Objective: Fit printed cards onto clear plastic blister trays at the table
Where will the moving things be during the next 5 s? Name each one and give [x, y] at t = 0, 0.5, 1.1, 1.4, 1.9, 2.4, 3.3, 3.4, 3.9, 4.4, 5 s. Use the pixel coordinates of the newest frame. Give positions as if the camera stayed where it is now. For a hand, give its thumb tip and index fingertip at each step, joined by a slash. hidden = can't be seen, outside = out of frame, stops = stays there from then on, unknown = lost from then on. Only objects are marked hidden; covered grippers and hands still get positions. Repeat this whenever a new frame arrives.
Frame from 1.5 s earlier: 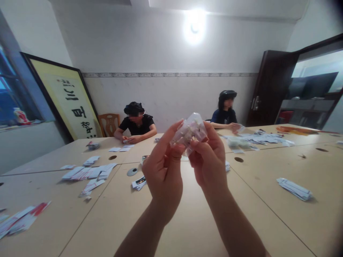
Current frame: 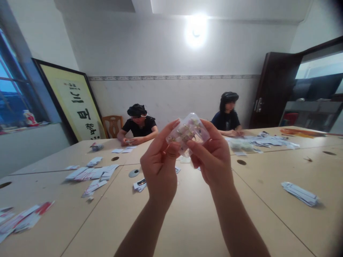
left hand: [178, 139]/[175, 123] [180, 134]/[179, 121] [180, 135]/[178, 123] [180, 135]/[178, 122] [180, 137]/[177, 122] [180, 138]/[177, 122] [181, 135]/[177, 121] [182, 135]/[178, 121] [185, 137]/[181, 123] [181, 136]/[179, 123] [173, 134]/[171, 119]
right hand: [187, 143]/[192, 123] [194, 138]/[198, 129] [194, 141]/[192, 140] [191, 143]/[189, 144] [191, 142]/[190, 142] [188, 142]/[188, 143] [189, 141]/[188, 144] [190, 140]/[188, 144] [193, 141]/[190, 144] [193, 141]/[190, 145] [187, 141]/[182, 144]

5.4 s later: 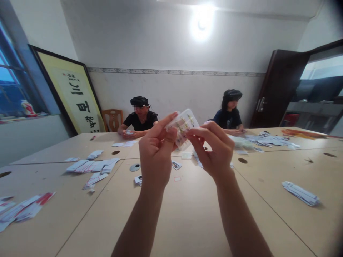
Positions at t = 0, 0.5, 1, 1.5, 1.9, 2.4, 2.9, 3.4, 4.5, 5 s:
left hand: [179, 126]/[176, 113] [180, 126]/[178, 113] [182, 127]/[179, 114] [182, 126]/[178, 114] [185, 128]/[181, 115] [185, 127]/[179, 115] [187, 126]/[182, 115] [187, 126]/[184, 116] [184, 127]/[180, 115] [179, 126]/[177, 114]

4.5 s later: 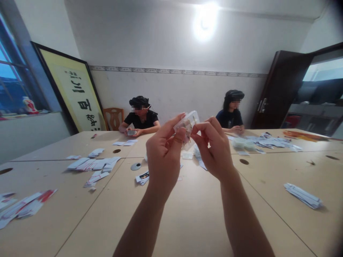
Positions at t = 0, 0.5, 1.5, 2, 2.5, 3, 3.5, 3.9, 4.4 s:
left hand: [190, 126]/[186, 114] [185, 125]/[183, 113] [174, 122]/[173, 112] [200, 134]/[201, 130] [201, 135]/[203, 132] [201, 136]/[203, 132] [204, 137]/[206, 134] stops
right hand: [194, 134]/[192, 137] [195, 134]/[193, 137] [204, 129]/[204, 133] [226, 128]/[234, 132] [232, 135]/[251, 141] [241, 136]/[258, 131] [241, 135]/[252, 134] [239, 134]/[259, 128] [242, 135]/[262, 130]

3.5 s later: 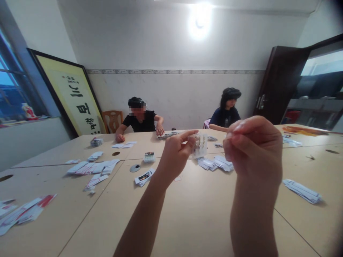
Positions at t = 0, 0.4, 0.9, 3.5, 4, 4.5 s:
right hand: [228, 134]/[238, 133] [226, 133]/[244, 128] [229, 135]/[248, 130] [273, 143]/[283, 133] unknown

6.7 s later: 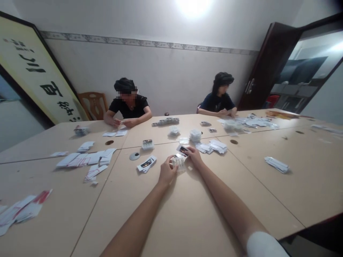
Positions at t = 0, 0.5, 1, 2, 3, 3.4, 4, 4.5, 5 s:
printed card with dark picture: [184, 151] [183, 147] [188, 153] [182, 161] [183, 160] stops
left hand: [178, 161]/[175, 157] [181, 165]/[178, 159] [178, 162]/[174, 159] [174, 161]/[175, 162] [180, 163]/[181, 161] [180, 162]/[181, 162] [182, 164]/[184, 164] stops
right hand: [183, 148]/[183, 147] [185, 146]/[184, 145] [187, 153]/[186, 154] [184, 158]/[184, 163] [185, 161]/[182, 163] [185, 162]/[183, 162] stops

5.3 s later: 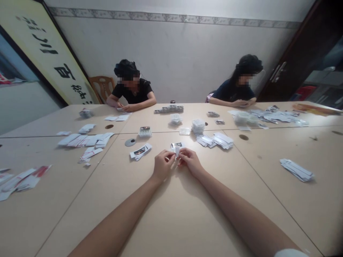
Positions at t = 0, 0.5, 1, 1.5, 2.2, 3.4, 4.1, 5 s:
left hand: [175, 155]/[176, 157] [175, 155]/[176, 157] [175, 155]/[176, 157] [175, 157]/[175, 159] [176, 154]/[175, 155] [172, 151]/[171, 154] [170, 149]/[170, 151] [167, 148]/[167, 148]
right hand: [177, 154]/[179, 154] [178, 154]/[179, 154] [177, 155]/[178, 155] [178, 156]/[179, 156] [179, 156]/[180, 155] [182, 155]/[183, 154] [187, 152]/[187, 151] [190, 151]/[190, 150]

